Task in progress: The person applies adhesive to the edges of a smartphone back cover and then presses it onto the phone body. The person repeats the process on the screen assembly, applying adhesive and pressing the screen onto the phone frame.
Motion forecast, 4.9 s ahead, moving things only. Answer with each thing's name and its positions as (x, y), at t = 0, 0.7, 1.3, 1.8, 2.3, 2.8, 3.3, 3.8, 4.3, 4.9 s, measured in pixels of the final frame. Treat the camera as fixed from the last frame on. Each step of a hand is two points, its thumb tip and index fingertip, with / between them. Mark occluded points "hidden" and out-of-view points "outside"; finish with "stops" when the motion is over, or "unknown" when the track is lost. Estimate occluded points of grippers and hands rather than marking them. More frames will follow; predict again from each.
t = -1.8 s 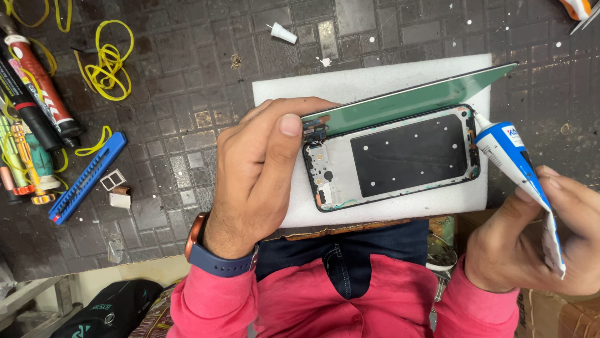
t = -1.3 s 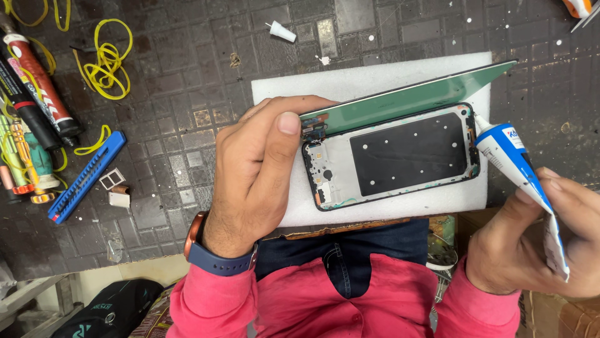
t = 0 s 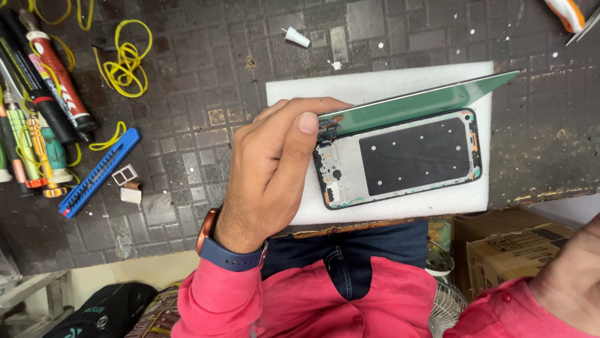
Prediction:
white and blue adhesive tube: hidden (580, 125) (576, 126) (580, 125) (585, 142) (594, 156) (448, 195) (481, 160) (512, 159) (482, 193)
phone screen panel with green backing: (415, 105) (409, 103) (409, 104) (415, 102) (412, 103) (411, 104) (404, 107) (403, 108) (404, 106) (409, 106)
left hand: (309, 112)/(335, 113) (305, 113)/(332, 111) (307, 112)/(334, 107) (307, 117)/(333, 111) (311, 114)/(338, 106) (311, 120)/(333, 111) (310, 122)/(334, 112) (307, 124)/(333, 115) (310, 122)/(336, 112) (312, 123)/(335, 114)
right hand: outside outside/(576, 138) outside/(571, 138) outside/(575, 132) outside/(570, 133) outside/(568, 149) (499, 206)/(488, 181) (493, 161)/(497, 156) (517, 170)/(525, 163) (490, 190)/(505, 186)

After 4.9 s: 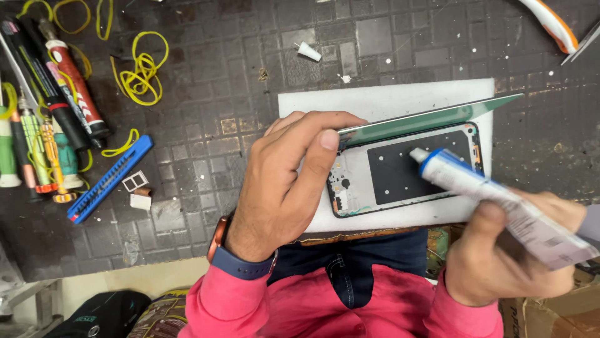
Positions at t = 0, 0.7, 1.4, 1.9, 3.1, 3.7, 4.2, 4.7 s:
white and blue adhesive tube: (492, 201) (497, 238) (495, 250) (518, 242) outside stops
phone screen panel with green backing: (422, 120) (425, 121) (426, 119) (419, 124) (421, 147) (408, 161) (404, 172) (405, 176)
left hand: (331, 134)/(350, 125) (331, 133)/(351, 125) (333, 133)/(353, 122) (328, 135)/(349, 127) (346, 182)/(358, 157) (378, 235)/(377, 138) (366, 222)/(379, 146) (373, 223)/(379, 152)
right hand: (492, 199)/(505, 196) (500, 224)/(510, 224) (472, 244)/(481, 246) (512, 248)/(520, 240) outside (448, 177)/(480, 83) (428, 209)/(450, 127) (419, 213)/(440, 147)

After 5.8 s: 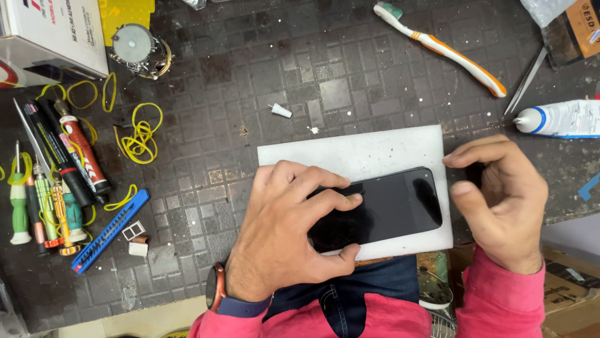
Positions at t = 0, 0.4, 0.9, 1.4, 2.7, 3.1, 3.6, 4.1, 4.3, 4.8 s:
phone screen panel with green backing: (373, 209) (377, 208) (382, 206) (383, 223) (387, 237) (385, 236) (383, 235) (390, 235) stops
dark blue smartphone body: (373, 211) (377, 211) (384, 206) (386, 222) (394, 230) (394, 228) (396, 228) stops
left hand: (354, 252)/(352, 205) (360, 249)/(353, 202) (370, 226)/(351, 185) (367, 244)/(364, 224) (368, 246)/(380, 223) (369, 245)/(378, 222) (374, 247)/(381, 222) (368, 246)/(381, 222) (370, 247)/(381, 224) (369, 253)/(382, 227)
right hand: (444, 182)/(454, 158) (396, 234)/(405, 167) (390, 237)/(409, 174) (424, 223)/(428, 201) (420, 234)/(423, 214) (408, 230)/(420, 213) (399, 237)/(415, 217) (434, 224)/(449, 206) (438, 222)/(451, 207) (421, 237)/(438, 216)

